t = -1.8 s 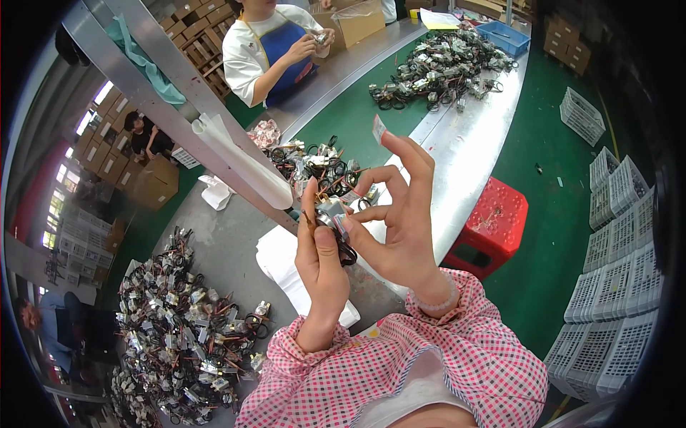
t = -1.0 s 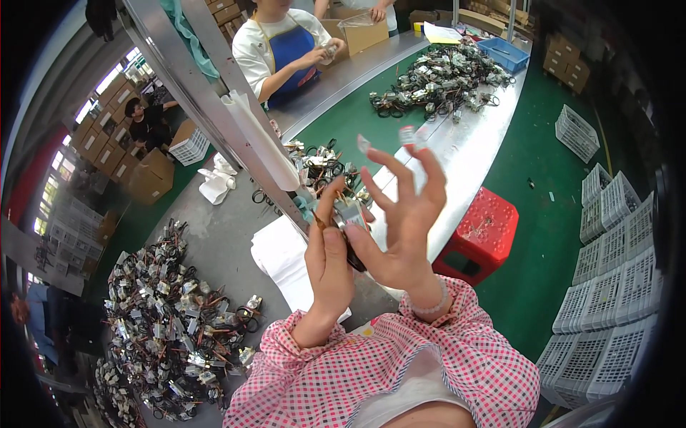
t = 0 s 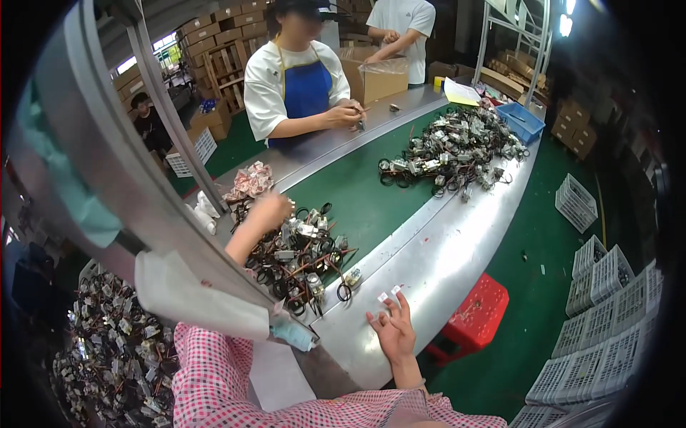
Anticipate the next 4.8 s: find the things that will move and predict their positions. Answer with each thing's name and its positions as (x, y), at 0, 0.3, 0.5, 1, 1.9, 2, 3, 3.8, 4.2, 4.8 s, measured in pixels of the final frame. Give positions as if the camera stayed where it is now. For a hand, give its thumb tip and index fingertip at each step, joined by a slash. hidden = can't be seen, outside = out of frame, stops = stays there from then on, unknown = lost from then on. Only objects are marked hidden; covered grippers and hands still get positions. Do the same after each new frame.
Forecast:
small red-edged white label: (396, 290) (397, 288) hidden hidden hidden hidden hidden (395, 269) (397, 272) (418, 255)
left hand: (287, 210)/(282, 209) (264, 226)/(263, 207) (174, 279)/(168, 269) (175, 367)/(171, 356) (163, 350)/(151, 329) (163, 347)/(149, 326) (156, 322)/(146, 304) (196, 337)/(195, 328) (204, 342)/(197, 329) (190, 331)/(184, 328)
right hand: (391, 321)/(400, 291) (394, 323)/(401, 291) (387, 311)/(437, 254) unknown

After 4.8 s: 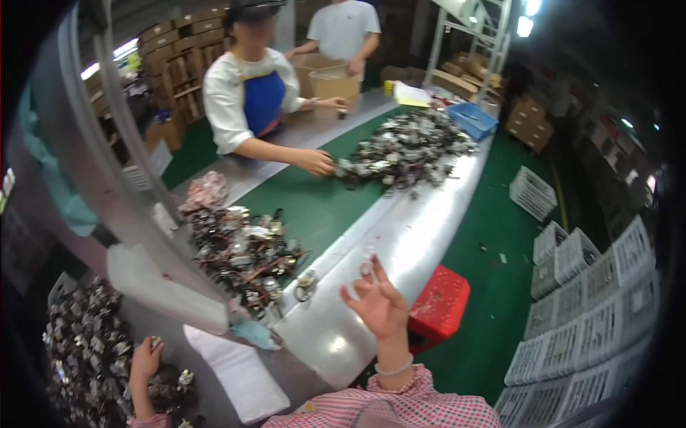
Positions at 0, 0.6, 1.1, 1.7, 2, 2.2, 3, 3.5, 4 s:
grey thermostat with coiled black tube: (155, 343) (171, 392) (211, 407) (217, 394) (220, 390) (217, 397) (225, 393) (221, 376) (211, 380)
small red-edged white label: hidden (280, 329) (250, 367) (251, 356) (257, 353) (259, 352) (265, 350) (259, 342) hidden
small red-edged white label: (369, 251) (305, 289) (283, 360) (283, 346) (291, 343) (294, 339) (306, 333) (296, 329) (350, 305)
small red-edged white label: hidden (287, 401) (236, 417) (231, 409) (235, 408) (234, 409) (237, 411) (225, 400) (222, 383)
left hand: (160, 347)/(154, 344) (156, 416)/(128, 337) outside/(171, 356) (202, 416)/(177, 349) (208, 412)/(186, 346) (203, 419)/(177, 349) (217, 405)/(188, 352) (217, 386)/(181, 346) (202, 383)/(180, 340)
right hand: (384, 289)/(374, 255) (287, 410)/(321, 277) (246, 427)/(312, 336) (241, 414)/(314, 334) (244, 412)/(320, 331) (247, 413)/(325, 330) (252, 411)/(325, 330) (250, 399)/(299, 350) (282, 358)/(343, 332)

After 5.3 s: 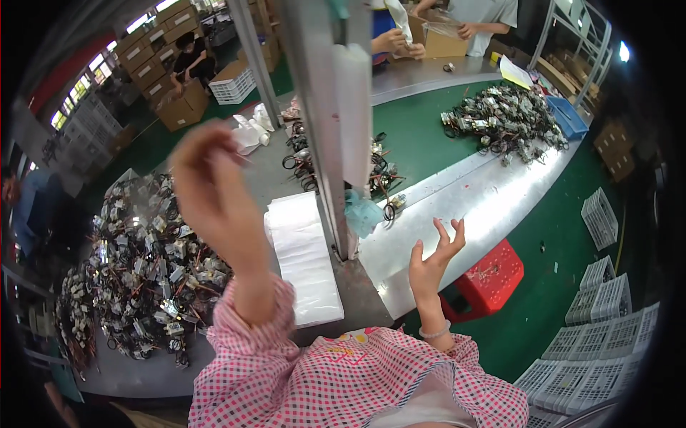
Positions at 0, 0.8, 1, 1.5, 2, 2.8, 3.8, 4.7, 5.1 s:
grey thermostat with coiled black tube: hidden hidden hidden hidden (144, 221) (136, 229) (335, 255) (357, 252) (368, 236)
small red-edged white label: hidden hidden hidden (584, 189) (523, 205) (510, 219) (363, 293) (384, 266) (394, 247)
small red-edged white label: hidden hidden hidden (605, 208) (543, 212) (531, 224) (427, 192) (415, 200) (421, 191)
left hand: (250, 155)/(246, 129) outside outside (158, 228)/(164, 220) (151, 227)/(147, 212) (121, 235)/(130, 206) (312, 267)/(305, 200) (338, 264)/(347, 213) (350, 251)/(360, 204)

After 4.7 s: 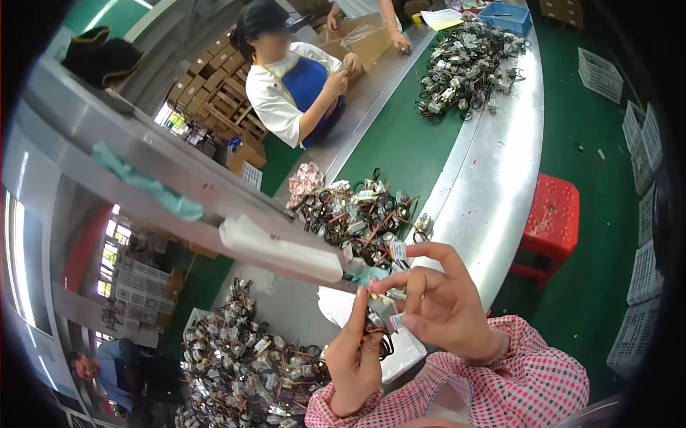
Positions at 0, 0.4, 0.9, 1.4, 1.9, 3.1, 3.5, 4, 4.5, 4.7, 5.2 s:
grey thermostat with coiled black tube: (382, 312) (389, 291) (386, 285) (380, 284) (386, 289) (385, 305) (382, 304) (381, 297) (371, 301) (367, 296) (370, 313)
small red-edged white label: (398, 321) (405, 297) (398, 289) (394, 286) (399, 292) (396, 319) (392, 319) (390, 311) (379, 314) (373, 310) (374, 322)
small red-edged white label: (398, 250) (405, 232) (400, 230) (394, 229) (399, 233) (406, 242) (400, 243) (397, 239) (385, 245) (386, 242) (389, 235)
left hand: (374, 328)/(355, 288) (381, 311)/(365, 272) (378, 305)/(363, 267) (375, 303)/(358, 266) (381, 306)/(362, 270) (376, 319)/(360, 280) (371, 320)/(356, 281) (370, 314)/(352, 275) (366, 315)/(347, 278) (358, 313)/(341, 278) (355, 325)/(339, 287)
right hand: (404, 317)/(409, 243) (407, 294)/(411, 230) (403, 288)/(408, 228) (399, 284)/(403, 227) (405, 289)/(409, 230) (404, 316)/(421, 232) (400, 317)/(415, 236) (395, 312)/(410, 232) (387, 311)/(399, 240) (389, 309)/(402, 260) (377, 340)/(400, 243)

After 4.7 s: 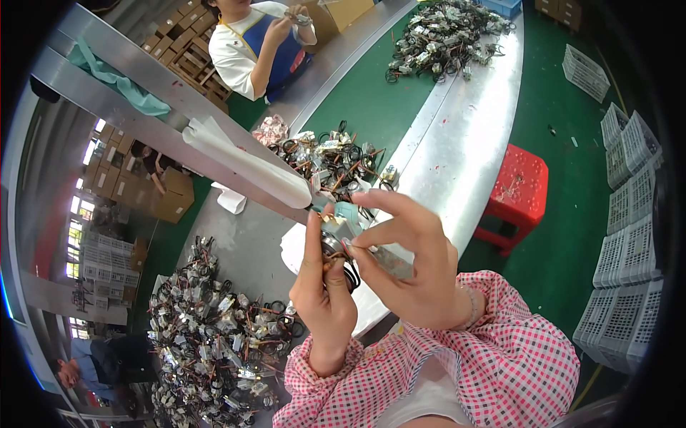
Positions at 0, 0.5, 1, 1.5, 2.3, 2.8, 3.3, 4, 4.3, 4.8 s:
grey thermostat with coiled black tube: (338, 235) (342, 254) (353, 271) (226, 140) hidden hidden hidden hidden hidden hidden
small red-edged white label: (347, 247) (347, 264) (361, 280) hidden hidden hidden hidden hidden hidden hidden
small red-edged white label: (361, 172) (366, 160) (379, 166) (453, 181) (458, 174) (425, 181) (437, 183) (428, 186) (419, 187) (418, 185)
left hand: (329, 255)/(310, 215) (326, 268)/(307, 226) (332, 283)/(328, 241) (243, 153)/(225, 138) (234, 198)/(229, 184) (203, 282)/(203, 279) (228, 300)/(224, 293) (230, 299)/(218, 288) (216, 296)/(216, 286) (198, 299)/(208, 285)
right hand: (363, 248)/(380, 188) (353, 281)/(378, 169) (359, 270)/(387, 173) (450, 213)/(456, 186) (454, 208)/(459, 180) (427, 211)/(430, 182) (437, 215)/(443, 188) (430, 215)/(434, 188) (421, 216)/(425, 189) (422, 214)/(423, 186)

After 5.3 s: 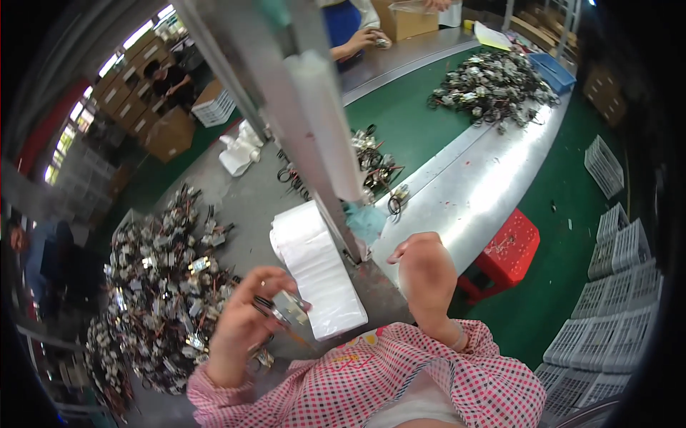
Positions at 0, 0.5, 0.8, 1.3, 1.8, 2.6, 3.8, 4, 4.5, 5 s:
grey thermostat with coiled black tube: (289, 307) (373, 293) (389, 294) (378, 263) (347, 259) (385, 237) (390, 229) (386, 228) stops
small red-edged white label: (425, 237) (417, 262) (414, 240) (453, 226) (491, 210) (430, 236) (404, 244) (400, 244) (394, 245) (400, 242)
left hand: (262, 317)/(273, 273) (358, 307)/(367, 278) (387, 302)/(384, 263) (363, 280)/(360, 223) (348, 277)/(316, 224) (372, 254)/(356, 200) (380, 252)/(357, 192) (374, 252)/(355, 192) (369, 253)/(350, 195) (370, 245)/(353, 191)
right hand: (402, 264)/(404, 258) (426, 259)/(420, 261) (429, 236)/(422, 237) (466, 223)/(459, 226) (501, 213)/(496, 204) (443, 232)/(439, 233) (411, 246)/(422, 233) (409, 246)/(420, 234) (408, 243)/(409, 240) (412, 236)/(417, 231)

